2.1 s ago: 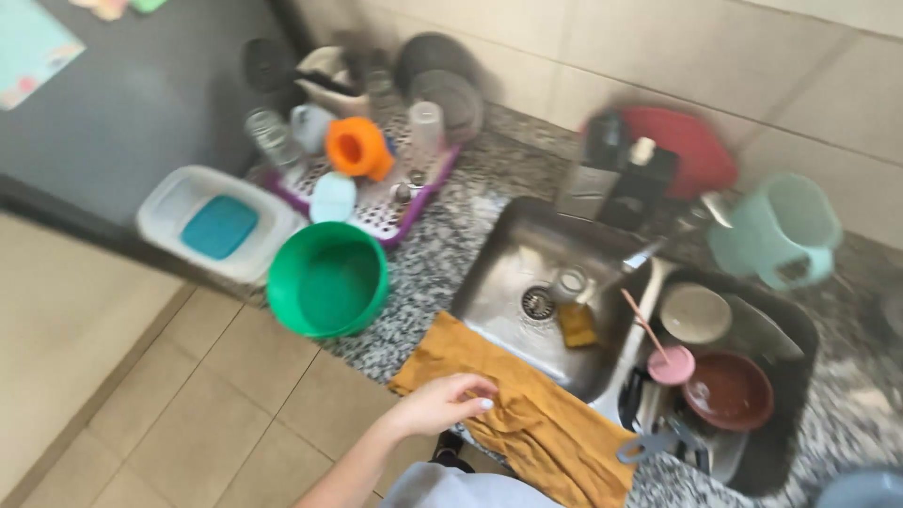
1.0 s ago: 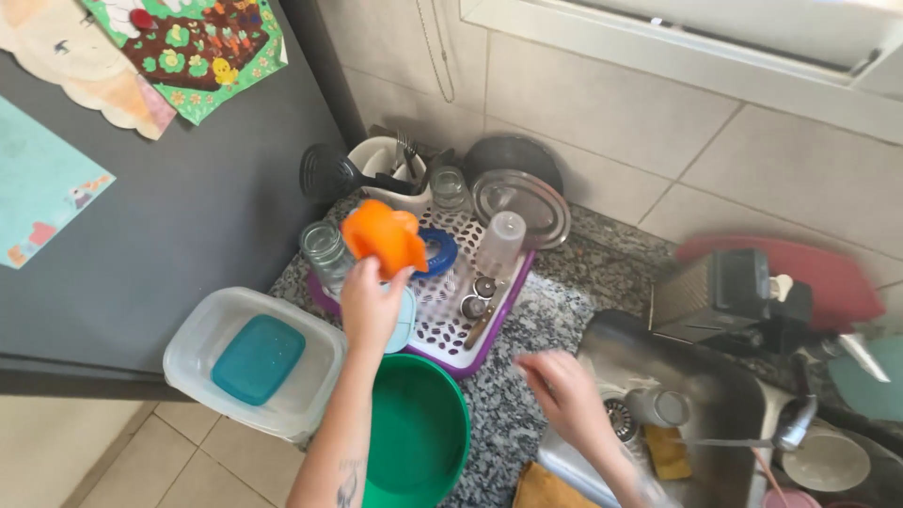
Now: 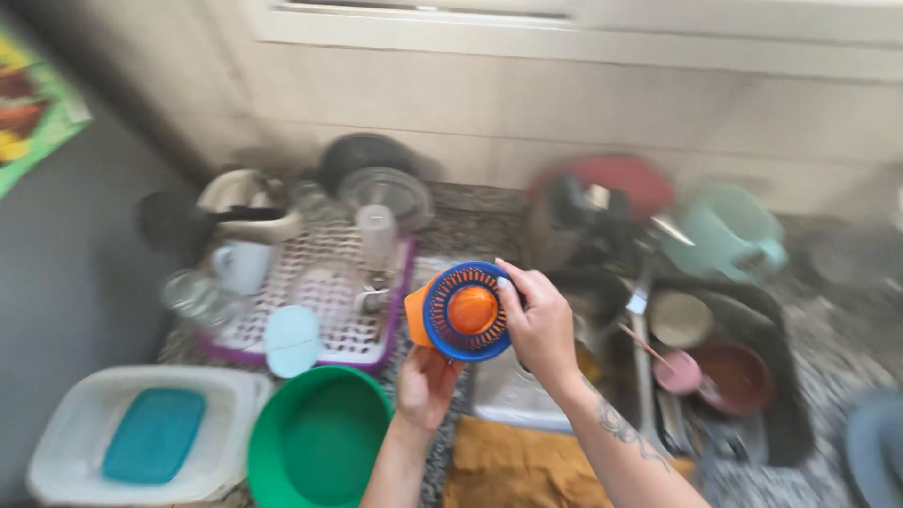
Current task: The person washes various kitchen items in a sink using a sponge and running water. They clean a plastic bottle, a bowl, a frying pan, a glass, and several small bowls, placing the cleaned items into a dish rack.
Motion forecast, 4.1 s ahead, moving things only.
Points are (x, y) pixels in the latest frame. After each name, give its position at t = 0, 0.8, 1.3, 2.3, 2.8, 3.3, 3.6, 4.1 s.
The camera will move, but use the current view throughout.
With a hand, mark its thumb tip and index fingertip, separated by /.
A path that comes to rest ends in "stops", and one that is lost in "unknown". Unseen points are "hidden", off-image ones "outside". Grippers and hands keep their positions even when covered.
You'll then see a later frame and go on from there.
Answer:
orange juicer reamer: (460, 310) outside outside stops
blue juicer strainer: (470, 310) outside outside stops
metal box grater: (555, 226) (555, 226) (555, 226) (555, 226) (548, 219) (541, 194) (464, 209) (463, 206)
left hand: (432, 336)/(439, 316) (802, 462)/(791, 446) (560, 497)/(566, 486) (567, 227)/(543, 198) (487, 225)/(478, 207) (538, 291)/(544, 282) (545, 338)/(548, 333) (509, 391)/(511, 378)
right hand: (502, 284)/(497, 262) outside outside unknown

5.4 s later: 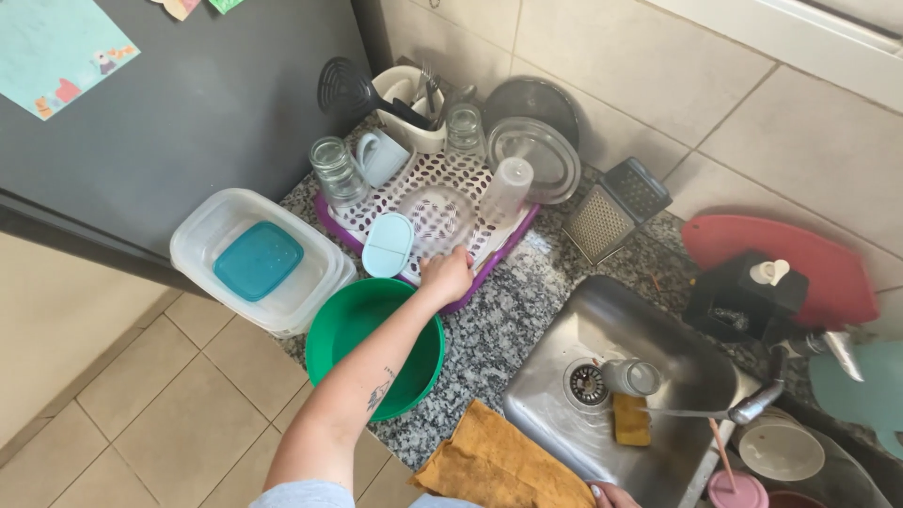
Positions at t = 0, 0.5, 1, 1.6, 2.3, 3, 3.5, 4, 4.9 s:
wooden-handled knife: (477, 262) (416, 81) hidden hidden hidden hidden hidden hidden hidden
yellow sponge: (631, 419) (631, 419) (631, 419) (631, 410) (665, 406) (821, 342) (775, 301) (682, 325) (847, 492)
small glass jar: (631, 377) (631, 377) (631, 377) (631, 377) (631, 377) (631, 377) (631, 377) (632, 365) (633, 341)
left hand: (474, 272)/(468, 266) (415, 64)/(400, 61) (441, 110)/(430, 76) (497, 441)/(503, 433) (603, 491)/(610, 487) (755, 291)/(817, 272) (792, 272)/(802, 278) (681, 305)/(686, 295) (637, 357)/(652, 335)

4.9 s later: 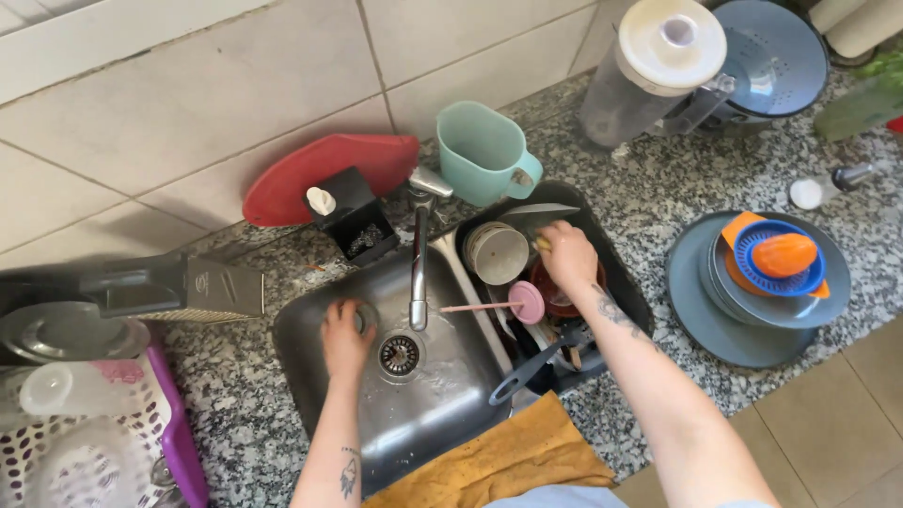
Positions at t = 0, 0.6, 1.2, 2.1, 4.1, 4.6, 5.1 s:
yellow sponge: (543, 243) (567, 227) (552, 225) (463, 394) (434, 432) (453, 403) (433, 362)
small glass jar: (360, 320) (346, 333) stops
clear glass mug: hidden hidden hidden (437, 404) (425, 450) (436, 417) (408, 417)
left hand: (371, 330)/(358, 305) (459, 340)/(451, 308) (433, 335)/(421, 318) (378, 445)/(372, 427) unknown
right hand: (539, 248)/(538, 235) (571, 228)/(566, 225) (555, 231)/(560, 226) (459, 394)/(468, 399) (436, 437)/(447, 430) (450, 411)/(459, 397) (423, 372)/(439, 372)

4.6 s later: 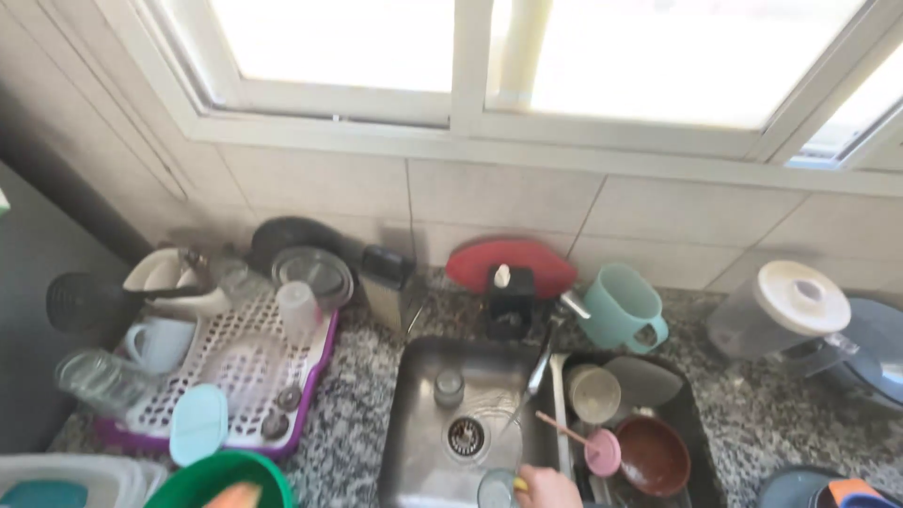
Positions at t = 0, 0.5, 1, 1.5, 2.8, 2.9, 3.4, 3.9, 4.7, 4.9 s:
yellow sponge: (521, 484) (533, 408) (509, 346) (516, 385) (522, 393) (522, 389) (521, 367) (514, 366) (504, 364) (504, 364)
clear glass mug: (498, 490) (488, 463) (491, 427) (493, 423) (504, 423) (504, 417) (490, 427) (487, 428) (500, 408) (493, 414)
right hand: (514, 491)/(525, 485) (515, 435)/(528, 443) (502, 388)/(499, 375) (491, 390)/(490, 403) (509, 470)/(488, 434) (497, 438)/(482, 424) (500, 403)/(516, 407) (518, 383)/(511, 390) (514, 433)/(511, 431) (513, 438)/(506, 433)

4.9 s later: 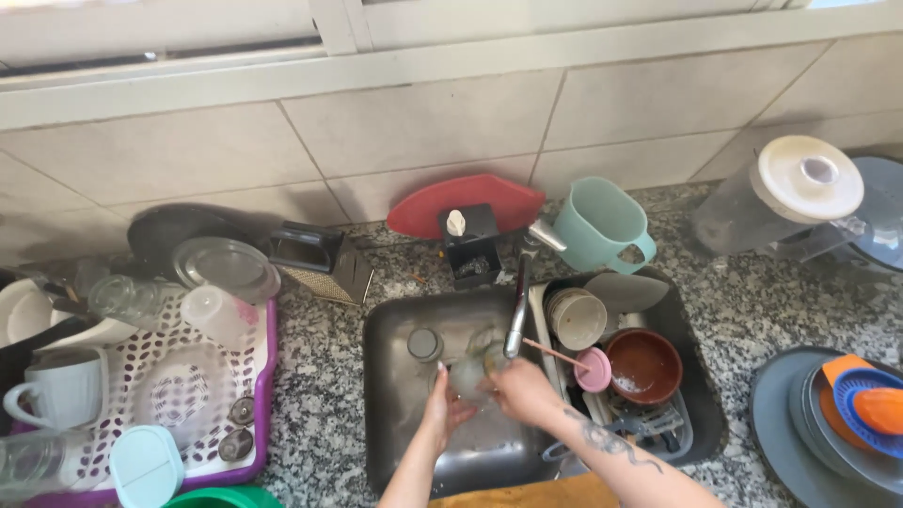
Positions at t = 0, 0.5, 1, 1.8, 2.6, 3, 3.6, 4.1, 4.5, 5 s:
clear glass mug: (474, 374) (461, 381) (470, 390) (461, 376) (463, 381) (465, 379) (465, 384) (460, 382) (467, 391) (475, 399)
left hand: (440, 367)/(465, 373) (451, 412)/(452, 374) (438, 391)/(460, 388) (433, 365)/(444, 371) (438, 379)/(436, 370) (434, 367)/(454, 382) (433, 368)/(456, 390) (424, 365)/(451, 385) (453, 409)/(444, 380) (442, 396)/(468, 395)
right hand: (499, 398)/(491, 394) (492, 341)/(475, 365) (485, 398)/(481, 392) (483, 383)/(477, 380) (490, 377)/(491, 378) (491, 389)/(482, 367) (490, 382)/(494, 382) (490, 387)/(486, 375) (480, 387)/(472, 381) (483, 400)/(480, 394)

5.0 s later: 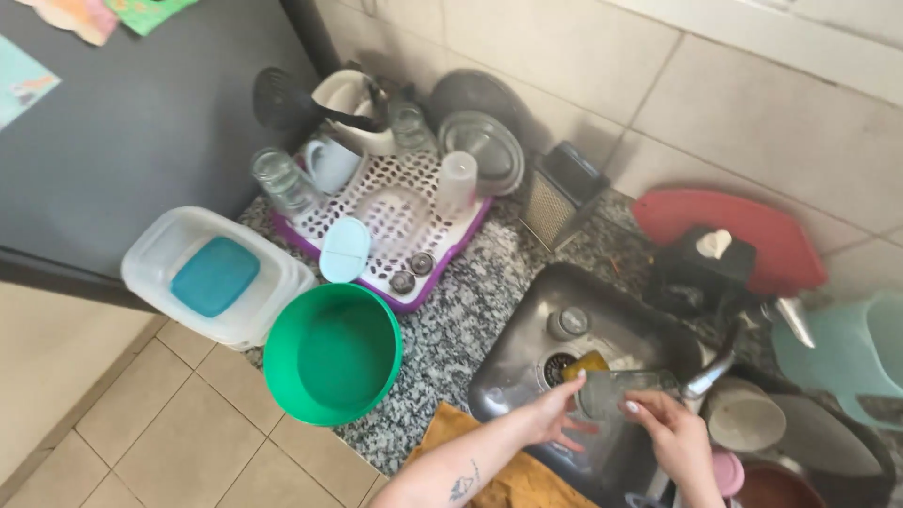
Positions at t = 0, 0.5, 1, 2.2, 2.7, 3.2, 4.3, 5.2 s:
clear glass mug: (621, 395) (588, 368) (573, 403) (439, 163) (435, 142) (436, 148) (427, 142) (455, 145)
translucent plastic bottle: (456, 183) (456, 183) (456, 183) (369, 166) (380, 177) (391, 180) (409, 173) (407, 91)
round glass lid: (481, 152) (481, 152) (481, 152) (481, 152) (481, 152) (474, 140) (460, 134) (460, 134)
left hand: (585, 370)/(596, 386) (605, 398)/(578, 331) (581, 447)/(579, 352) (373, 167)/(346, 121) (384, 179)/(359, 138) (398, 189)/(371, 139) (415, 190)/(390, 137) (428, 136)/(397, 82)
right hand: (628, 402)/(624, 395) (625, 405)/(617, 398) (545, 421)/(601, 378) (427, 190)/(459, 143) (445, 176)/(449, 117) (511, 142)/(512, 111) (455, 186)/(429, 140) (514, 394)/(510, 381)

